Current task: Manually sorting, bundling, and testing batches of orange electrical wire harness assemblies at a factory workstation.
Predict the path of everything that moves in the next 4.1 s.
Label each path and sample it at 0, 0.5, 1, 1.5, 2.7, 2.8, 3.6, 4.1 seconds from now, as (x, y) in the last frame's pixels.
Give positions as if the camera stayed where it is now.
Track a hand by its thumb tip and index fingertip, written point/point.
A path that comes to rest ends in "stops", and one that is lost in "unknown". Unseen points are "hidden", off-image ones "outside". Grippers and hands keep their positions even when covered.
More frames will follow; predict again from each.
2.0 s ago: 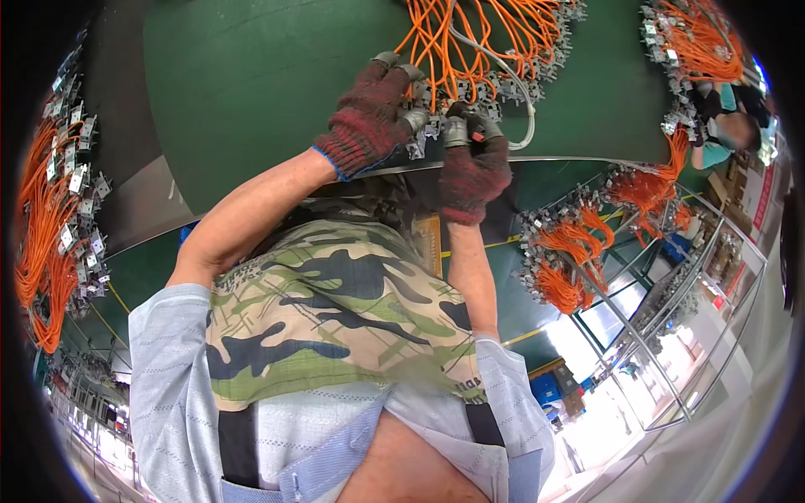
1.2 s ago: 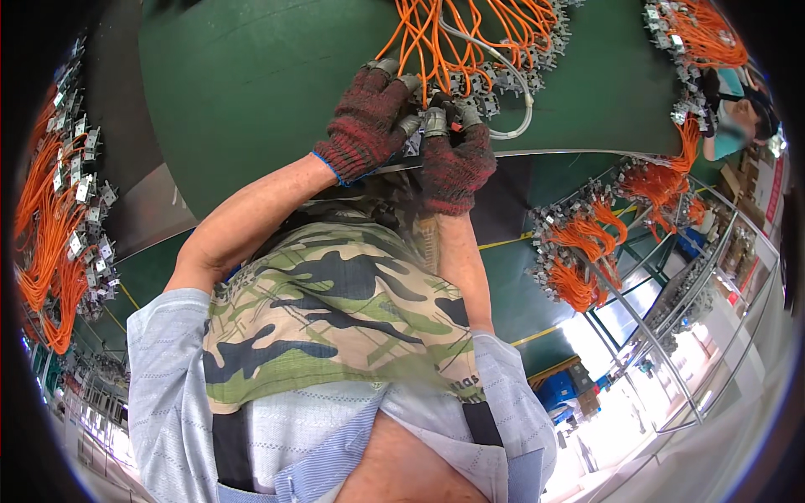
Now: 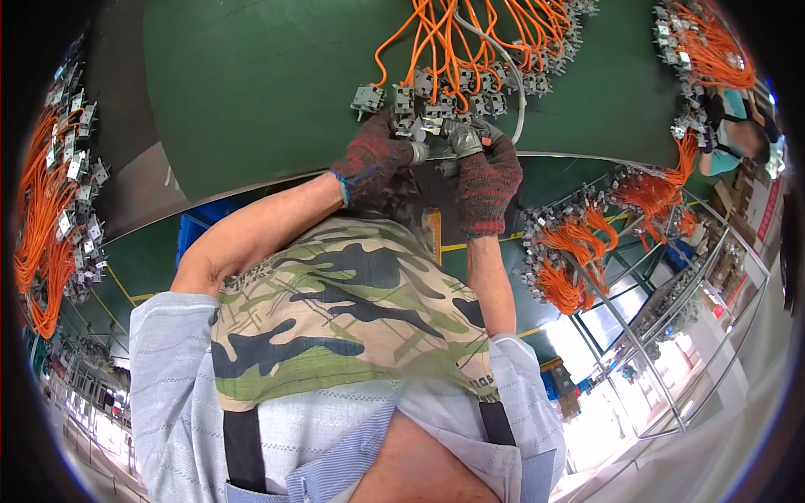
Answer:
orange wire harness bundle with metal connectors: (475, 44) (466, 41) (460, 41) outside outside outside (704, 116) (708, 98)
grey test lead with plug: (519, 94) (518, 94) (512, 94) outside outside stops
left hand: (428, 146)/(416, 126) (415, 157)/(404, 128) (424, 155)/(405, 124) (395, 183)/(376, 148) (344, 37)/(322, 12) (347, 29)/(321, 11) (523, 73)/(524, 34) outside
right hand: (462, 130)/(470, 126) (466, 131)/(475, 127) (456, 136)/(466, 132) (436, 42)/(450, 20) unknown

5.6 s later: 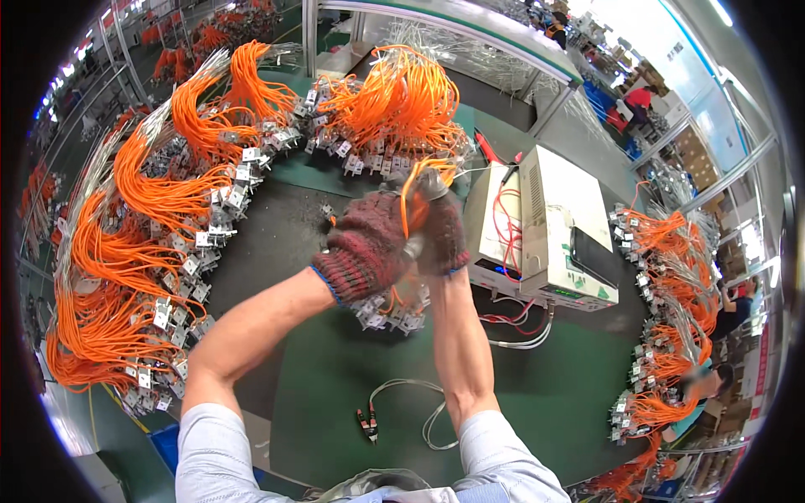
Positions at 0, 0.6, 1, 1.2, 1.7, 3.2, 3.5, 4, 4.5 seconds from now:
small orange wire harness bundle: (413, 207) (448, 135) (433, 130) (420, 111) (394, 225) (565, 484) (552, 454) (548, 446) (551, 445)
large orange wire harness bundle: (396, 101) (395, 98) (398, 104) (390, 109) (334, 215) (359, 359) (351, 390) stops
single orange wire harness: hidden hidden hidden hidden (335, 220) (319, 375) (318, 399) (300, 419) (210, 416)
left hand: (409, 237)/(409, 202) (383, 64)/(358, 47) (394, 51)/(409, 58) (381, 66)/(402, 72) (314, 153)/(335, 145) (363, 401)/(344, 376) (351, 416)/(330, 395) (301, 417)/(319, 410) (190, 372)/(185, 357)
right hand: (435, 174)/(414, 177) (465, 72)/(458, 80) (422, 96)/(419, 91) (405, 112)/(401, 90) (362, 234)/(364, 197) (594, 468)/(606, 425) (587, 426)/(590, 399) (592, 413)/(591, 386) (595, 413)/(593, 387)

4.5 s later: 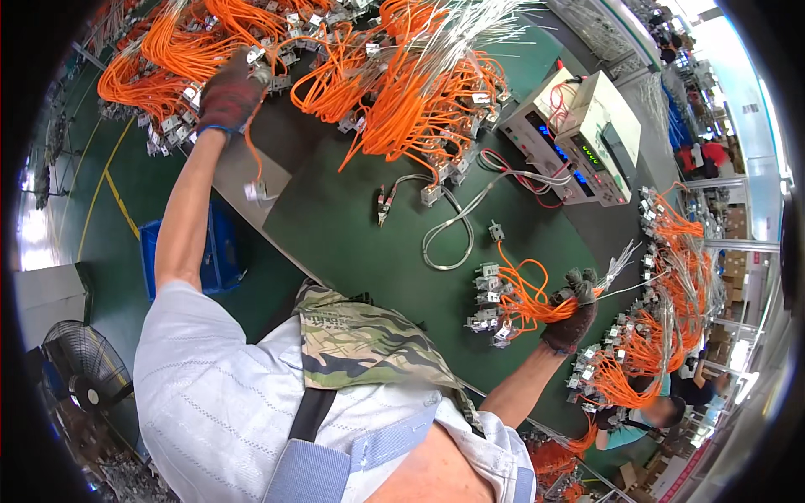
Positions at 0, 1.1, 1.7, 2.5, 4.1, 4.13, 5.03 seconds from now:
small orange wire harness bundle: (535, 306) (319, 231) (316, 136) (343, 122) (280, 91) (288, 91) (303, 116)
large orange wire harness bundle: (415, 103) (415, 103) (415, 103) (415, 103) (427, 143) (433, 144) (426, 174)
single orange wire harness: (252, 132) (311, 217) hidden hidden hidden hidden hidden
left hand: (273, 72)/(270, 70) (301, 217)/(308, 158) (279, 93)/(304, 87) outside (323, 37)/(335, 14) (328, 39)/(340, 16) (351, 33)/(355, 13)
right hand: (586, 287)/(588, 272) (287, 280)/(276, 215) (296, 108)/(293, 88) (312, 125)/(325, 94) (440, 116)/(448, 100) (443, 116)/(452, 102) (470, 93)/(448, 85)

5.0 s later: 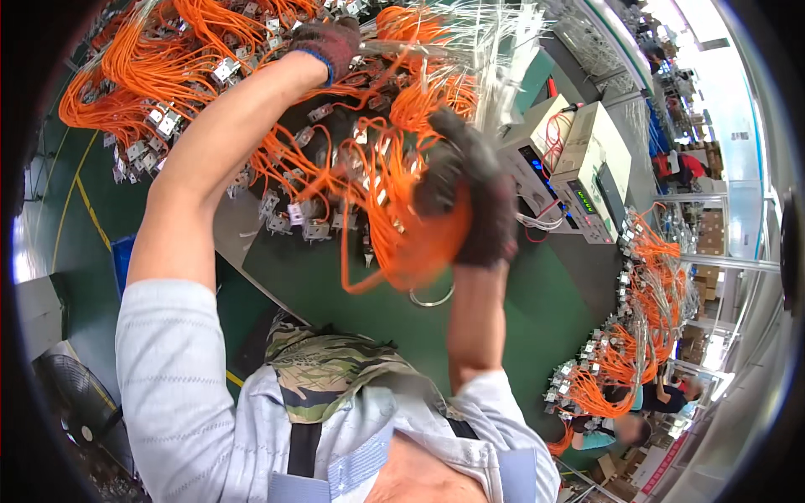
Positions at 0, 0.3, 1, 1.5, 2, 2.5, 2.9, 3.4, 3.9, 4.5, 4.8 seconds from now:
large orange wire harness bundle: (421, 226) (500, 367) (497, 323) (498, 313) (508, 323) (508, 316) (521, 330) (556, 388) (527, 347) (491, 375) (495, 373)
single orange wire harness: hidden (377, 165) (377, 165) (377, 165) (386, 169) (461, 236) (512, 318) hidden hidden hidden hidden
left hand: (336, 45)/(342, 22) (329, 37)/(340, 13) (376, 42)/(378, 22) (383, 245)/(386, 234) (425, 203)/(429, 184) (485, 276)/(491, 259) (521, 340)/(522, 325) (551, 377)/(573, 364) (508, 344)/(523, 322) (603, 353)/(617, 323) (601, 361)/(603, 344)
right hand: (480, 149)/(453, 131) (617, 324)/(612, 309) (570, 333)/(563, 334) (565, 317)/(550, 317) (577, 329)/(564, 327) (578, 325)/(561, 319) (574, 345)/(568, 313) (621, 393)/(625, 369) (578, 347)/(572, 338) (522, 368)/(515, 354) (520, 369)/(513, 355)

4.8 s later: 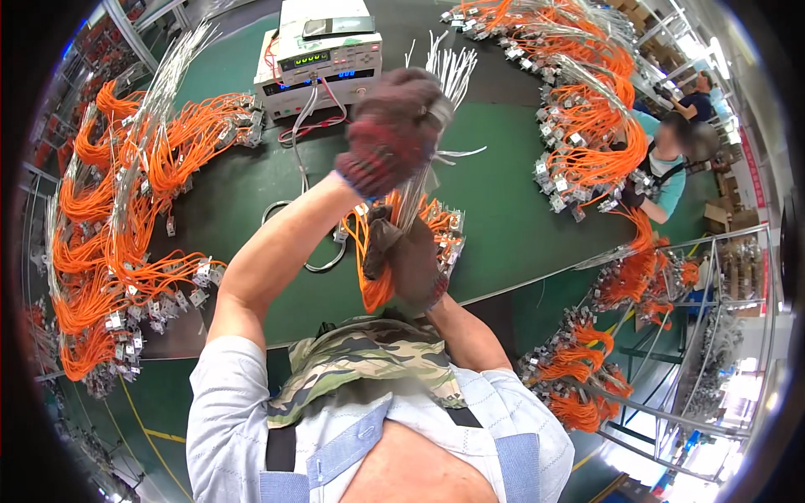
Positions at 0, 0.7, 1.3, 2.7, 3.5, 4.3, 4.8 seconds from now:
large orange wire harness bundle: (387, 245) (396, 249) (400, 235) (471, 222) (389, 188) (402, 192) (381, 196)
left hand: (452, 118)/(439, 106) (385, 109)/(377, 106) (444, 116)/(447, 95) (384, 129)/(387, 119) (362, 199)/(337, 143) (350, 184)/(336, 154) (310, 374)/(307, 377)
right hand: (380, 219)/(372, 216) (370, 230)/(361, 227) (385, 225)/(374, 220) (535, 176)/(524, 158) (320, 206)/(319, 191) (346, 228)/(344, 205) (466, 349)/(468, 341)

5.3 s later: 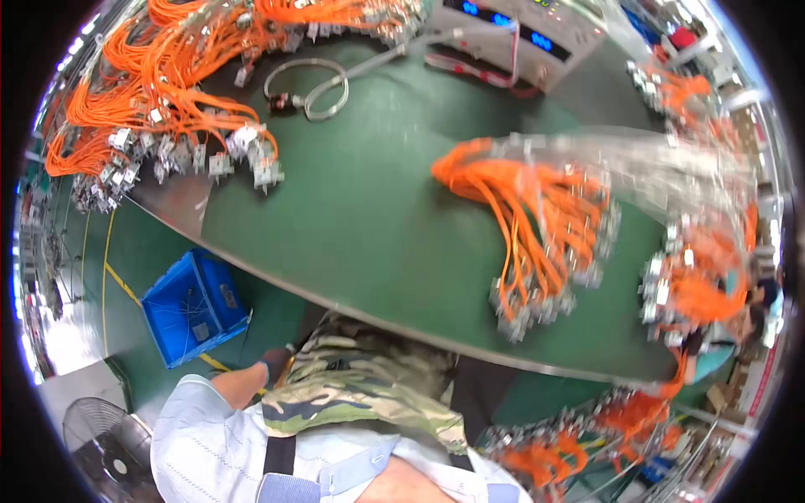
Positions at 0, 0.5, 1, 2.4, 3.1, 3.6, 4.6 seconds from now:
large orange wire harness bundle: (516, 189) (516, 189) (516, 189) (526, 210) (507, 226) stops
left hand: (290, 360)/(288, 359) (301, 326)/(300, 326) (293, 312)/(291, 308) (545, 144)/(553, 141) (393, 304)/(436, 273) (372, 282)/(420, 254) (367, 276)/(403, 243)
right hand: (460, 398)/(462, 393) (467, 362)/(468, 357) (432, 390)/(432, 385) (514, 318)/(543, 310) (436, 298)/(446, 266) (438, 294)/(444, 267) (408, 308)/(418, 279)

